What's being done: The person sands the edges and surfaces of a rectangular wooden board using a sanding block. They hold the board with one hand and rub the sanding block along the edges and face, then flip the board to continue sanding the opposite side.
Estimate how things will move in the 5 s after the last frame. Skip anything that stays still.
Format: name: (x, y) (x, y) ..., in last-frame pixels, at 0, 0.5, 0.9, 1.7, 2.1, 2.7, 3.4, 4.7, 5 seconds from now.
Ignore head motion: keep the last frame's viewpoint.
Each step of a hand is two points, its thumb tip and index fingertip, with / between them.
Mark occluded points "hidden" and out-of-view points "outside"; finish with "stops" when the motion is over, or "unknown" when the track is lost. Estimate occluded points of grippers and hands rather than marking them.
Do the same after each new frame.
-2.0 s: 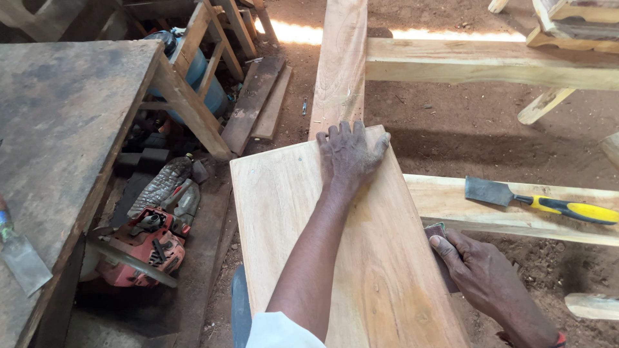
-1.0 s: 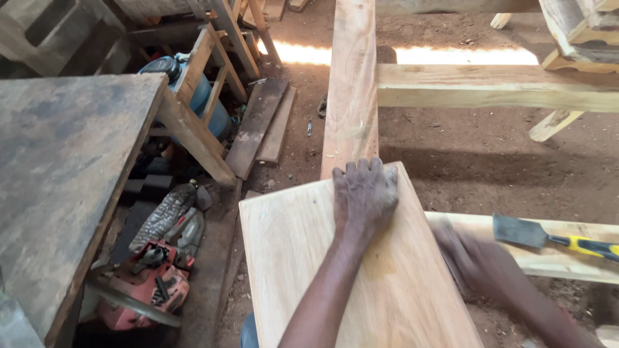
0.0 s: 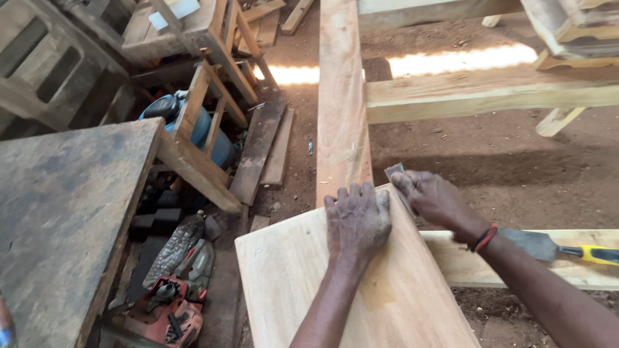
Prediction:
rectangular wooden board: (354, 311) (356, 309) (357, 310) (360, 312) (360, 309) (361, 308) (361, 313) (363, 324) (360, 320)
small sandpaper sanding block: (400, 184) (397, 176) (449, 220) (422, 224) (449, 276) (433, 242) (415, 201) (440, 256) (455, 300)
right hand: (407, 188)/(398, 185) (399, 171)/(392, 167) (442, 223)/(440, 211) (429, 238)/(416, 211) (457, 289)/(440, 252) (445, 259)/(428, 221) (420, 212)/(405, 187) (456, 280)/(435, 243) (473, 333)/(447, 278)

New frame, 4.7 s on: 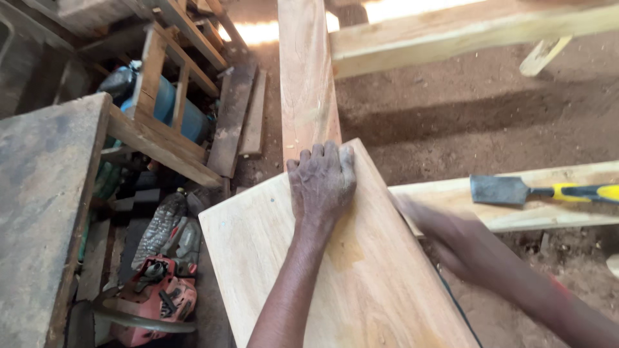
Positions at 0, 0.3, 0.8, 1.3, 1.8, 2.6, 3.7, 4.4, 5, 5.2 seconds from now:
rectangular wooden board: (336, 285) (332, 282) (331, 278) (332, 274) (333, 274) (332, 271) (341, 271) (332, 279) (334, 276) (336, 275)
small sandpaper sanding block: (408, 215) (424, 256) (439, 270) (427, 159) (399, 195) (396, 186) (382, 149) (408, 216) (410, 217) (442, 268)
right hand: (424, 236)/(403, 202) (441, 284)/(415, 235) (443, 305)/(427, 244) (438, 170)/(424, 157) (398, 198)/(399, 190) (395, 188)/(397, 186) (376, 152)/(380, 158) (405, 213)/(405, 210) (409, 218)/(418, 228) (427, 254)/(437, 267)

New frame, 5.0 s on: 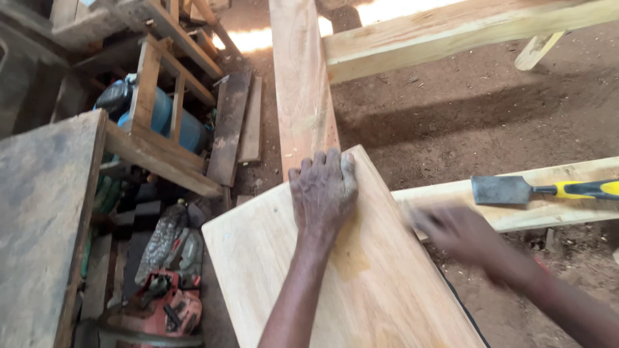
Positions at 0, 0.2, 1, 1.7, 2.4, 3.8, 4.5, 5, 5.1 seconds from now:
small sandpaper sanding block: (414, 220) (451, 271) (403, 207) (427, 248) (435, 243) (387, 170) (382, 153) stops
right hand: (413, 221)/(423, 231) (435, 258)/(445, 270) (401, 214)/(411, 223) (422, 248)/(418, 241) (426, 234)/(423, 237) (383, 169)/(397, 188) (380, 154)/(378, 146) stops

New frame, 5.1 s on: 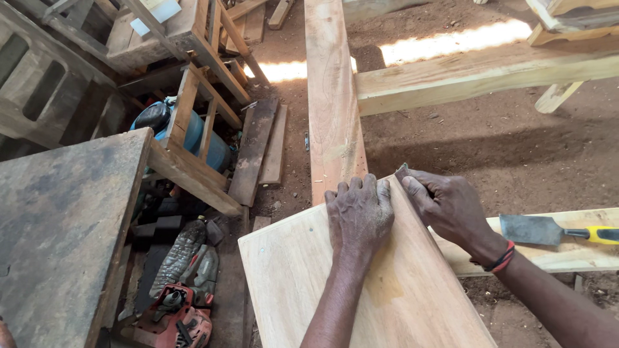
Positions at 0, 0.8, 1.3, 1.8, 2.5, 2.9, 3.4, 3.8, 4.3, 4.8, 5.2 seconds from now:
rectangular wooden board: (366, 307) (361, 301) (364, 305) (361, 307) (354, 314) (357, 316) (356, 327) (378, 332) (377, 309) (354, 255) (345, 270)
small sandpaper sanding block: (408, 182) (433, 228) (433, 230) (407, 192) (410, 209) (405, 202) (475, 279) (497, 310) (458, 240) (430, 196) (457, 203)
left hand: (384, 185)/(372, 192) (385, 185)/(374, 191) (386, 186)/(373, 192) (380, 187)/(368, 194) (372, 186)/(360, 198) (375, 189)/(362, 195) (369, 234)/(337, 196) (299, 330)/(247, 304) (280, 277)/(254, 288) (268, 233)/(257, 245) (322, 269)/(273, 241)
right hand: (409, 184)/(405, 175) (436, 224)/(424, 205) (438, 231)/(429, 216) (411, 198)/(404, 190) (419, 221)/(409, 198) (412, 211)/(405, 195) (469, 261)/(469, 286) (492, 293)/(470, 298) (456, 222)/(452, 239) (429, 177)/(421, 187) (454, 189)/(446, 196)

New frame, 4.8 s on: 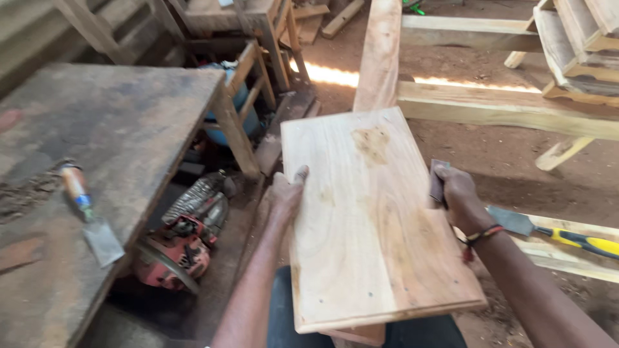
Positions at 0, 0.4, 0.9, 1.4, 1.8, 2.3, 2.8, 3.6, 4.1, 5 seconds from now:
rectangular wooden board: (366, 208) (364, 203) (365, 203) (365, 207) (371, 198) (369, 197) (362, 195) (363, 204) (370, 202) (371, 204)
small sandpaper sanding block: (438, 181) (460, 183) (482, 282) (488, 292) (489, 296) (478, 284) (480, 269) (446, 213) (469, 263) (428, 181)
left hand: (307, 167)/(290, 179) (348, 196)/(314, 168) (448, 288)/(426, 214) (430, 194)/(413, 162) (429, 193)/(416, 163) (422, 193)/(412, 163) (419, 193)/(409, 162) (417, 195)/(407, 165) (420, 192)/(411, 162) (418, 197)/(409, 166)
right hand: (441, 165)/(433, 172) (461, 171)/(452, 178) (477, 265)/(476, 277) (481, 277)/(484, 278) (490, 303)/(484, 287) (473, 278)/(465, 271) (471, 263)/(473, 268) (442, 207)/(443, 216) (463, 257)/(460, 256) (428, 181)/(427, 187)

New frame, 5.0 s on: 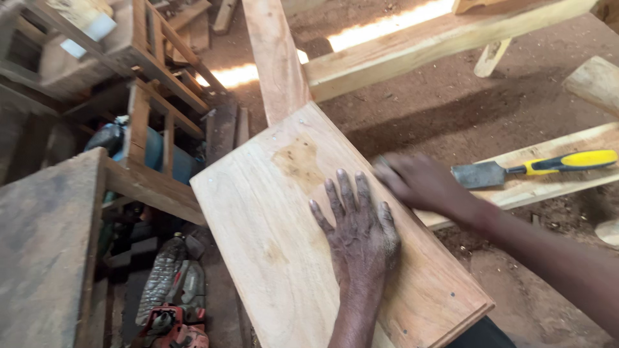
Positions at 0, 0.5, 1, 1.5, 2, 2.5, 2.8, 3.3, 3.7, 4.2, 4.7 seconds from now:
small sandpaper sanding block: (386, 173) (486, 273) (415, 201) (401, 180) (411, 203) (436, 239) (452, 265) (443, 258) (415, 217) (420, 218) (458, 254)
right hand: (385, 175)/(389, 177) (475, 269)/(474, 262) (412, 203)/(415, 203) (401, 190)/(403, 188) (412, 212)/(407, 206) (432, 236)/(435, 246) (449, 261)/(456, 270) (443, 257)/(448, 268) (414, 216)/(408, 219) (417, 213)/(413, 221) (448, 247)/(443, 244)

